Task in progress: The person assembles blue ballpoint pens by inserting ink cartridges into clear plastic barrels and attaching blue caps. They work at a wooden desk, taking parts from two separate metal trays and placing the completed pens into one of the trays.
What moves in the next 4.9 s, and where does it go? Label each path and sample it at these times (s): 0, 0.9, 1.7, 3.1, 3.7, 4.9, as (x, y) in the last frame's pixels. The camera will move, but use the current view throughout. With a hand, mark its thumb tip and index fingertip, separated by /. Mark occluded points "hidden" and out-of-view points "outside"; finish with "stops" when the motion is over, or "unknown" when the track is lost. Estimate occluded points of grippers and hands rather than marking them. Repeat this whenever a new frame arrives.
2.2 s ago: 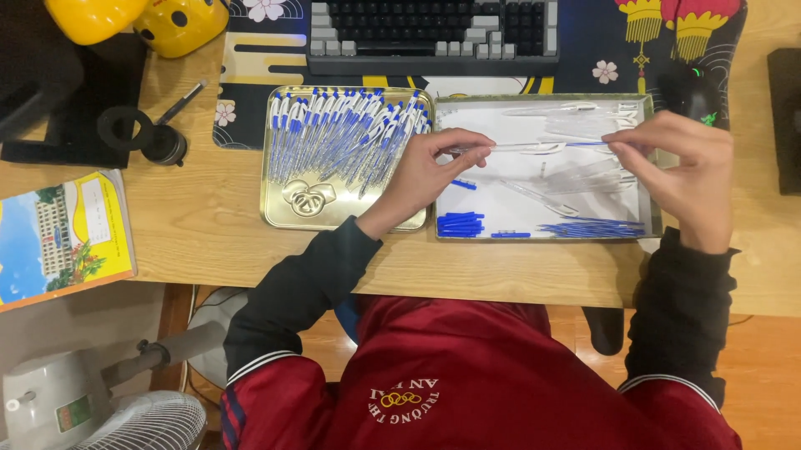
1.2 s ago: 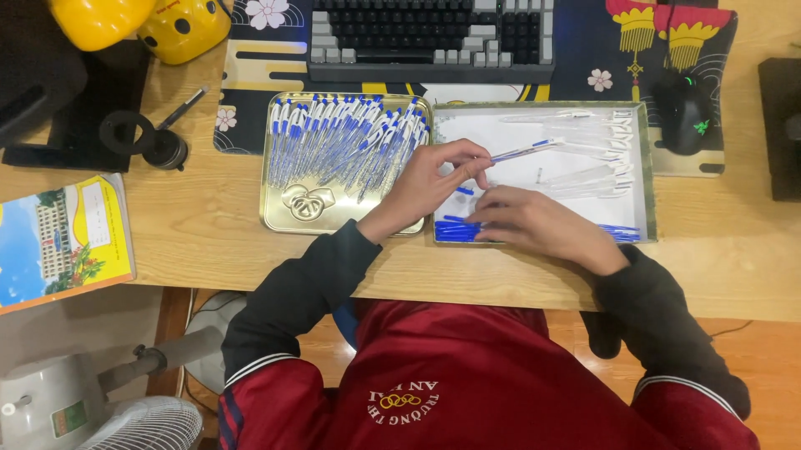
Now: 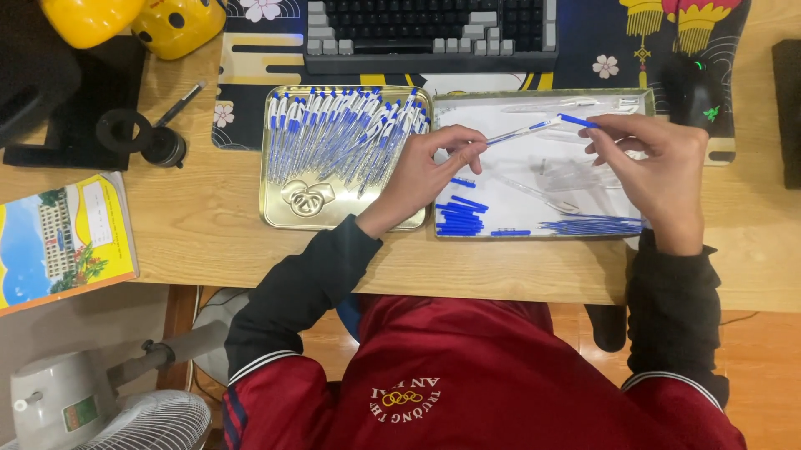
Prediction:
clear pen barrel with white clip: (516, 134) (517, 143) (517, 145) (516, 151) (517, 159) (523, 160)
blue pen cap: (578, 121) (577, 128) (585, 135) (601, 150) (587, 154) (571, 155)
left hand: (481, 149)/(489, 145) (487, 157)/(492, 152) (486, 157)/(491, 152) (488, 164)/(494, 156) (489, 171)/(497, 162) (484, 170)/(498, 169)
right hand: (588, 130)/(590, 124) (587, 136)/(589, 131) (596, 140)/(598, 134) (592, 138)/(577, 125) (561, 154)/(564, 149) (579, 150)/(546, 141)

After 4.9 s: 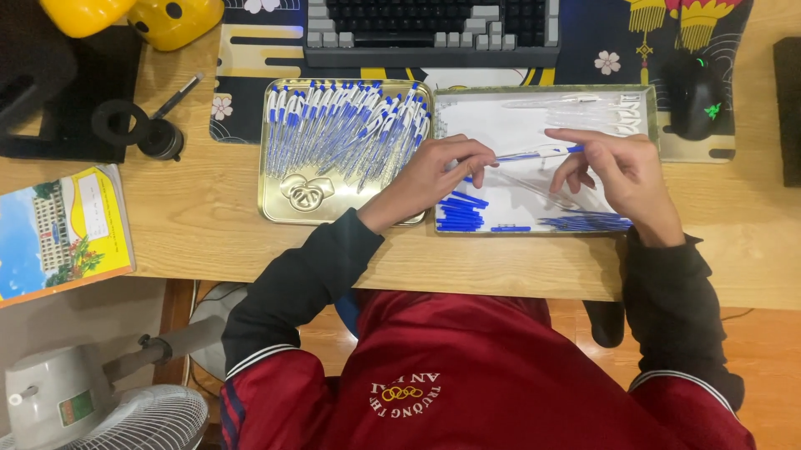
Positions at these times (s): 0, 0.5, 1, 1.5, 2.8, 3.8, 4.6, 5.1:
clear pen barrel with white clip: (526, 155) (494, 184) (541, 131) (530, 138) (542, 152) (374, 102) hidden hidden
blue pen cap: (574, 150) (579, 141) (583, 131) (567, 138) (595, 151) (397, 76) hidden hidden
clear pen barrel with white clip: (542, 193) (542, 193) (542, 193) (542, 193) (542, 193) (542, 193) (525, 185) (532, 145)
left hand: (487, 164)/(500, 164) (498, 177)/(510, 174) (484, 152)/(492, 138) (478, 141)/(490, 133) (493, 160)/(499, 153) (371, 117)/(363, 120) (440, 155)/(440, 146) (446, 150)/(449, 135)
right hand: (583, 145)/(549, 136) (531, 175)/(500, 177) (607, 129)/(579, 139) (593, 140)/(558, 132) (551, 152)/(542, 145) (545, 144)/(532, 133) (524, 192)/(529, 182) (537, 162)/(527, 152)

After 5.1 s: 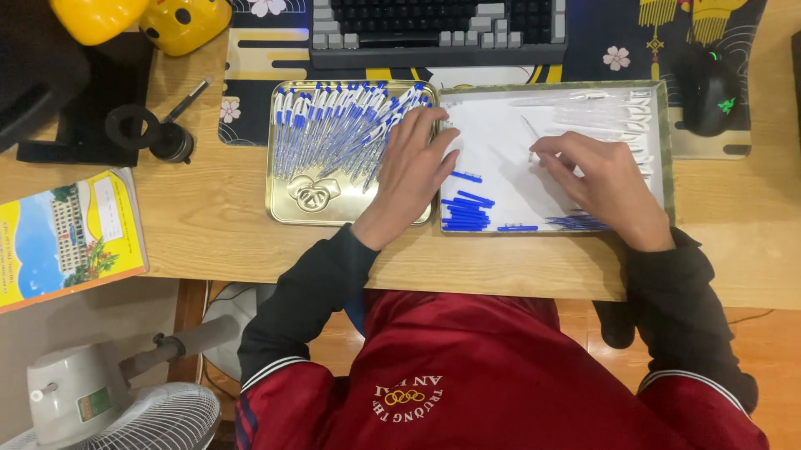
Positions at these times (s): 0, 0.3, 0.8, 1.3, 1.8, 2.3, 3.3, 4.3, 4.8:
clear pen barrel with white clip: (538, 144) (540, 154) (518, 165) (522, 177) (521, 212) (562, 176) (539, 115) (554, 132) (546, 118)
left hand: (452, 150)/(454, 135) (441, 128)/(447, 135) (448, 135)/(450, 142) (497, 159)/(492, 152) (506, 171)/(538, 157) (507, 164)/(515, 156) (480, 118)/(487, 105) (497, 145)/(508, 133) (492, 137)/(503, 127)
right hand: (543, 161)/(534, 151) (544, 160)/(528, 157) (533, 172)/(516, 160) (527, 179)/(519, 170) (524, 207)/(512, 197) (558, 185)/(552, 170) (604, 124)/(602, 115) (601, 129)/(611, 117) (563, 164)/(562, 150)

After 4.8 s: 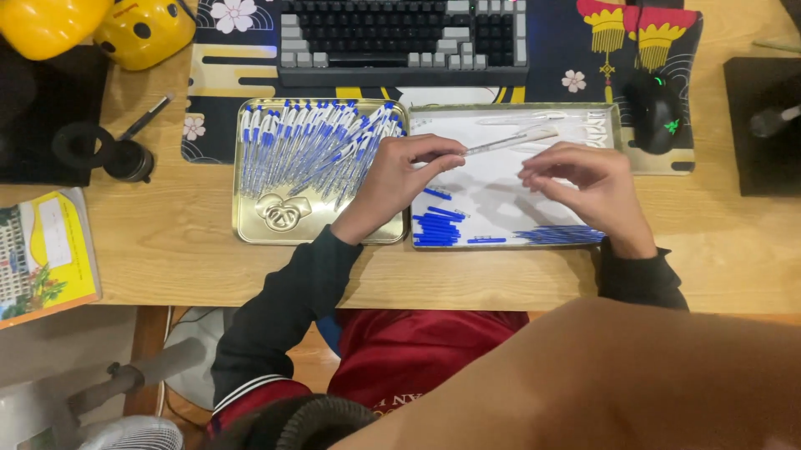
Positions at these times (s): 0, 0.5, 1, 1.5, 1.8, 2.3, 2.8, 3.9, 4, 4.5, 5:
clear pen barrel with white clip: (507, 143) (507, 136) (509, 138) (511, 147) (512, 149) (502, 158) (507, 150) (504, 137) stops
blue ink cartridge: hidden (553, 228) (559, 199) (609, 146) (606, 157) (575, 166) (576, 148) (488, 140) stops
blue pen cap: hidden hidden hidden hidden hidden hidden hidden hidden (448, 225) (450, 238) (497, 162)
right hand: (525, 184)/(524, 171) (543, 239)/(538, 238) (543, 198)/(536, 193) (607, 136)/(606, 138) (592, 148)/(593, 149) (564, 174)/(560, 170) (655, 145)/(593, 110) (454, 239)/(460, 222) (452, 238)/(457, 223) (454, 240)/(457, 233) (505, 180)/(505, 170)

